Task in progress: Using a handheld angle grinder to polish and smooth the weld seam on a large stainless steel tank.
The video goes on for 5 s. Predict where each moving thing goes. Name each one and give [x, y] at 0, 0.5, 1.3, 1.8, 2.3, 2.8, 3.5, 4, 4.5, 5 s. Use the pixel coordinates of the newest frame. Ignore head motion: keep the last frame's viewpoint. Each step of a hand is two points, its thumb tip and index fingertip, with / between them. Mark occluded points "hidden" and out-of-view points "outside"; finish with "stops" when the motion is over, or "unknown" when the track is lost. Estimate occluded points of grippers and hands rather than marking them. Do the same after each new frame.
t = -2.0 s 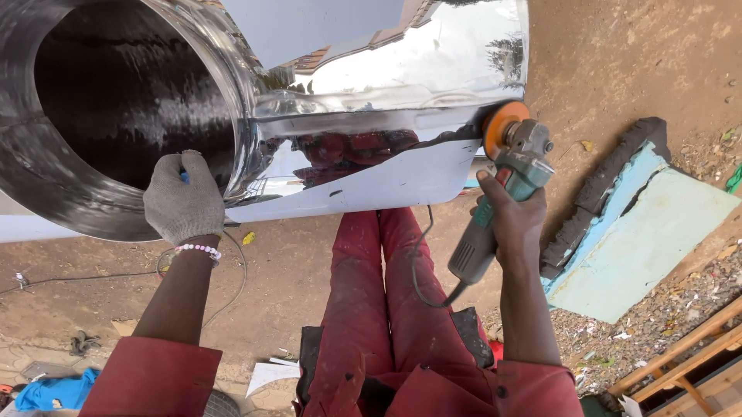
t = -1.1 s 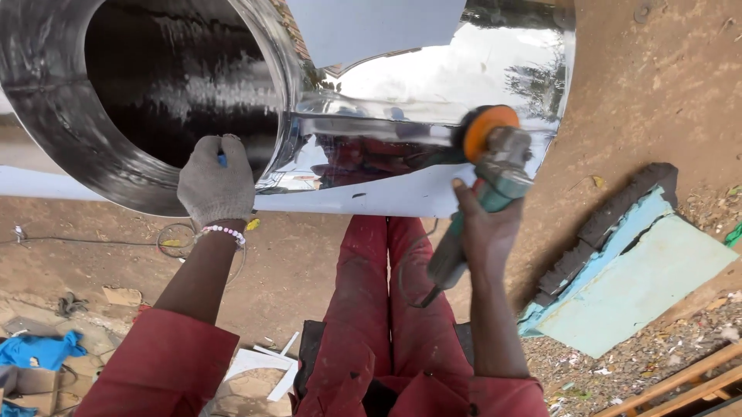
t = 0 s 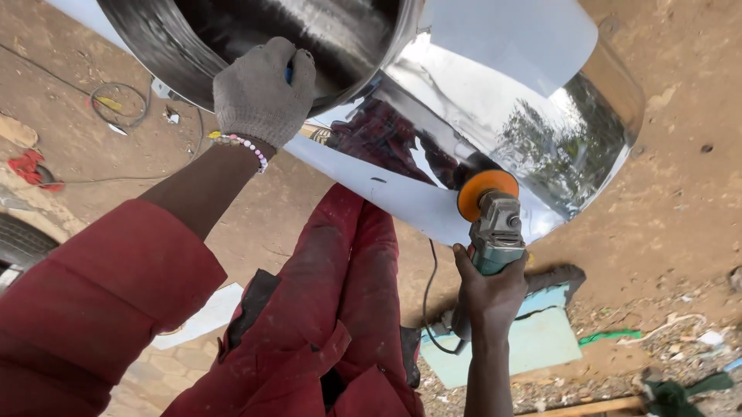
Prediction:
teal angle grinder with orange disc: [495, 249] [431, 185] [473, 221] [433, 193] [426, 168] [414, 145] [440, 132] [474, 164] [518, 218] [537, 236]
left hand: [303, 53]/[291, 83] [306, 45]/[296, 71] [300, 44]/[292, 68] [301, 42]/[293, 65] [302, 39]/[295, 65] [305, 39]/[297, 62] [299, 38]/[291, 65] [302, 42]/[289, 64] [298, 46]/[287, 75] [295, 44]/[283, 73]
right hand: [459, 250]/[499, 250] [405, 199]/[447, 186] [437, 228]/[484, 221] [410, 206]/[450, 191] [402, 192]/[447, 174] [396, 175]/[446, 133] [402, 157]/[462, 119] [433, 181]/[491, 157] [474, 217]/[518, 205] [499, 229]/[537, 227]

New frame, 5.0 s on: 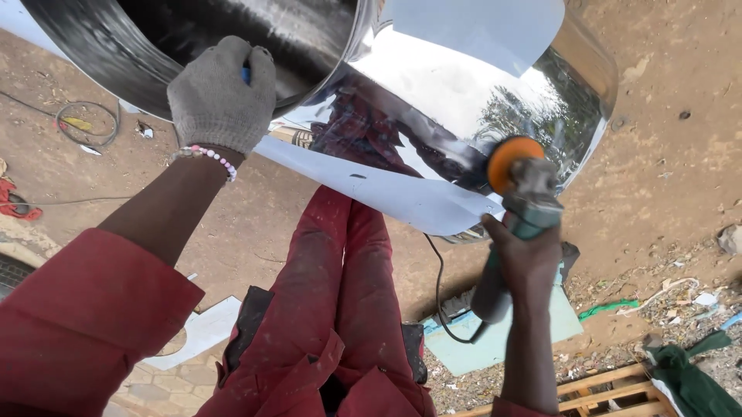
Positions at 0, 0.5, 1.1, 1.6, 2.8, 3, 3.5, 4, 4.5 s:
teal angle grinder with orange disc: [524, 218] [491, 194] [499, 205] [458, 189] [481, 224] [412, 197] [466, 244] [474, 256] [465, 234]
small blue polishing compound block: [246, 74] [245, 70] [246, 76] [238, 74] [226, 73] [224, 72] [220, 69] [229, 59] [235, 58]
left hand: [256, 46]/[248, 77] [255, 47]/[248, 77] [257, 49]/[249, 77] [249, 47]/[243, 82] [236, 45]/[230, 85] [234, 44]/[230, 81] [235, 44]/[228, 81] [241, 37]/[233, 73] [251, 39]/[242, 59]
right hand: [485, 215]/[523, 209] [458, 196]/[500, 189] [464, 198]/[499, 193] [426, 185]/[462, 178] [451, 210]/[474, 208] [379, 192]/[412, 189] [440, 228]/[472, 231] [455, 237]/[480, 243] [440, 208]/[462, 222]

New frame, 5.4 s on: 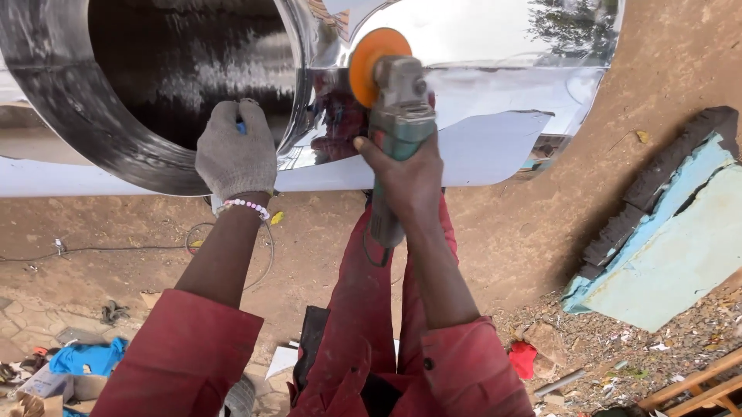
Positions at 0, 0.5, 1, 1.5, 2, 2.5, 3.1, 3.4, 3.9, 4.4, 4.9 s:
teal angle grinder with orange disc: [399, 132] [472, 174] [395, 151] [402, 142] [426, 147] [553, 153] [515, 228] [530, 217] [547, 228] [559, 224] [558, 238]
small blue polishing compound block: [241, 126] [247, 130] [249, 119] [247, 118] [242, 119] [243, 121] [270, 147] [375, 100] [377, 86] [359, 80] [421, 79]
left hand: [246, 105]/[248, 120] [250, 109]/[257, 125] [247, 99]/[256, 125] [245, 98]/[256, 122] [244, 92]/[256, 115] [243, 98]/[256, 123] [285, 140]/[268, 125] [368, 99]/[375, 95] [383, 85]/[380, 83] [368, 86]/[363, 90] [415, 78]/[408, 89]
right hand: [359, 139]/[409, 125] [431, 185]/[476, 170] [376, 175]/[412, 150] [380, 166]/[422, 142] [397, 164]/[438, 147] [512, 157]/[559, 141] [489, 217]/[515, 213] [500, 213]/[537, 199] [519, 218]/[553, 204] [529, 221]/[561, 208] [529, 232]/[558, 225]

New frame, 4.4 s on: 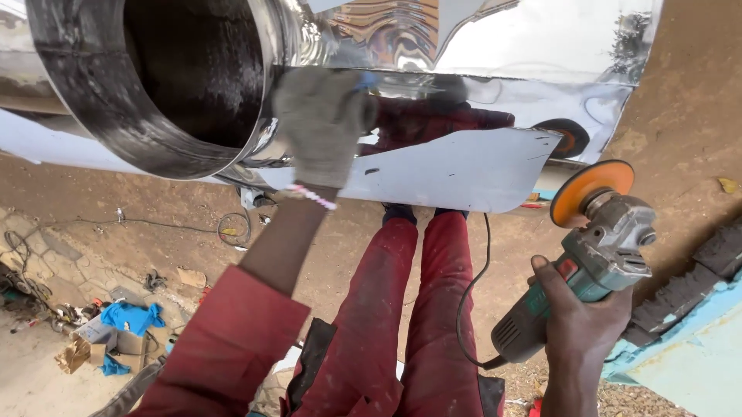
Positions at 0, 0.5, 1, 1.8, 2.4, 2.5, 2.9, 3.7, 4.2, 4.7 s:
teal angle grinder with orange disc: [580, 270] [577, 286] [576, 294] [578, 302] [564, 283] [523, 269] [359, 167] [376, 149] [375, 144] [550, 170]
small blue polishing compound block: [365, 80] [434, 85] [452, 75] [346, 79] [261, 102] [173, 108] [201, 97] [219, 93] stops
left hand: [375, 88]/[367, 91] [427, 83]/[418, 95] [446, 82]/[445, 91] [349, 86]/[354, 80] [271, 113]/[252, 101] [189, 113]/[164, 100] [200, 101]/[180, 77] [219, 100]/[204, 78] [227, 103]/[212, 78] [222, 100]/[210, 75]
right hand: [540, 260]/[587, 251] [540, 273]/[581, 271] [541, 282]/[585, 279] [545, 288]/[571, 280] [523, 284]/[553, 271] [476, 268]/[502, 256] [321, 178]/[377, 166] [332, 155]/[392, 148] [338, 155]/[395, 149] [505, 144]/[555, 157]

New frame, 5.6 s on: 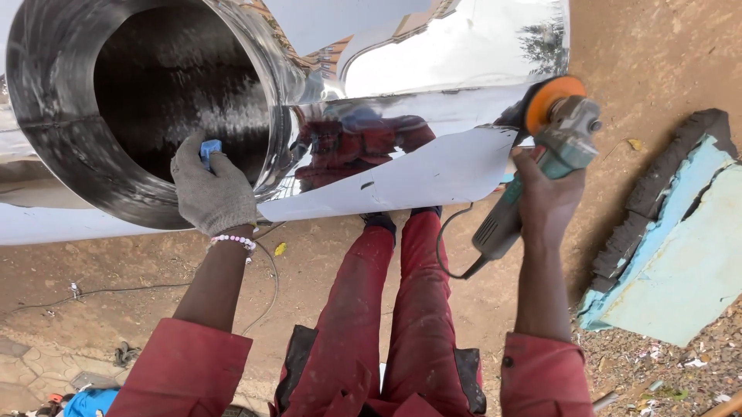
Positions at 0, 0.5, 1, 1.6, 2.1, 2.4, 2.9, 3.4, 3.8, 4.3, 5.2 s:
teal angle grinder with orange disc: [550, 164] [385, 149] [354, 167] [359, 168] [369, 174] [352, 171] [386, 158] [343, 121] [319, 68] [326, 91] [335, 101]
small blue polishing compound block: [210, 151] [208, 153] [219, 151] [224, 147] [226, 144] [224, 144] [226, 144] [223, 147] [225, 149] [222, 150] [225, 155]
left hand: [210, 152]/[195, 133] [211, 156]/[198, 138] [219, 160]/[207, 139] [224, 155]/[215, 135] [229, 154]/[219, 133] [228, 154]/[217, 132] [227, 154]/[218, 134] [226, 153]/[216, 132] [226, 155]/[216, 135] [225, 158]/[213, 137] [227, 163]/[215, 143]
right hand: [515, 145]/[549, 154] [355, 166]/[407, 145] [320, 185]/[370, 166] [337, 192]/[380, 163] [344, 201]/[388, 167] [333, 194]/[374, 159] [354, 182]/[403, 153] [332, 156]/[371, 116] [318, 102]/[347, 72] [332, 117]/[354, 83] [345, 134]/[366, 97]

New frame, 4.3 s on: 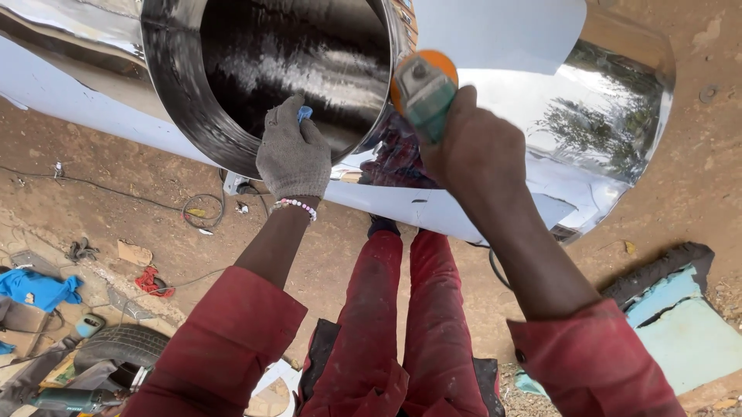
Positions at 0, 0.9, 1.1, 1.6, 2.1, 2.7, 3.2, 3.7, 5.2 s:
teal angle grinder with orange disc: [431, 107] [436, 120] [439, 72] [449, 86] [509, 163] [509, 157] [644, 233] [548, 197] [543, 197]
right hand: [425, 132]/[460, 112] [432, 153]/[465, 128] [429, 98]/[467, 82] [428, 124]/[480, 95] [480, 191]/[529, 164] [480, 186]/[527, 153] [595, 230]/[633, 222] [510, 205]/[540, 194] [496, 194]/[541, 195]

